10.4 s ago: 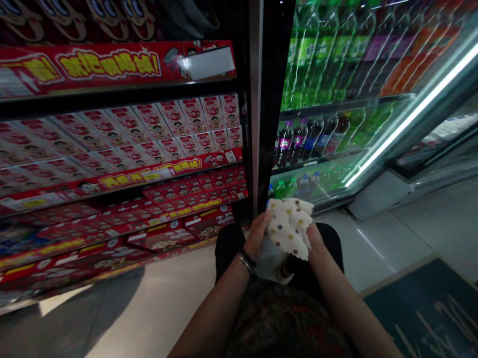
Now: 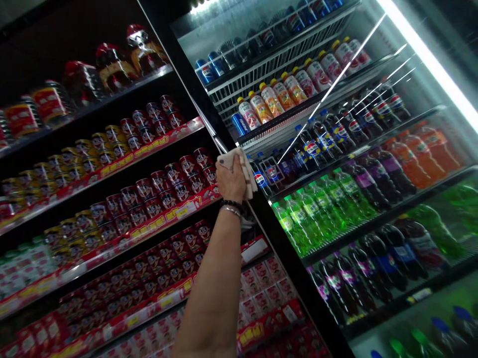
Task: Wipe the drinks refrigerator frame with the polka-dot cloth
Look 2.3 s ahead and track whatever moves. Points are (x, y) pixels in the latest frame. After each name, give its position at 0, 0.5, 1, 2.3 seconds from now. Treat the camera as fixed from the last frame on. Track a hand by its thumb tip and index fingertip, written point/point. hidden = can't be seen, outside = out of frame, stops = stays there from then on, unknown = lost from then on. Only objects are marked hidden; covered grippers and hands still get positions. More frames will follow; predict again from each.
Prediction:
white polka-dot cloth: (240, 167) (286, 248) outside outside
left hand: (237, 154)/(229, 161) (292, 244)/(271, 240) outside outside

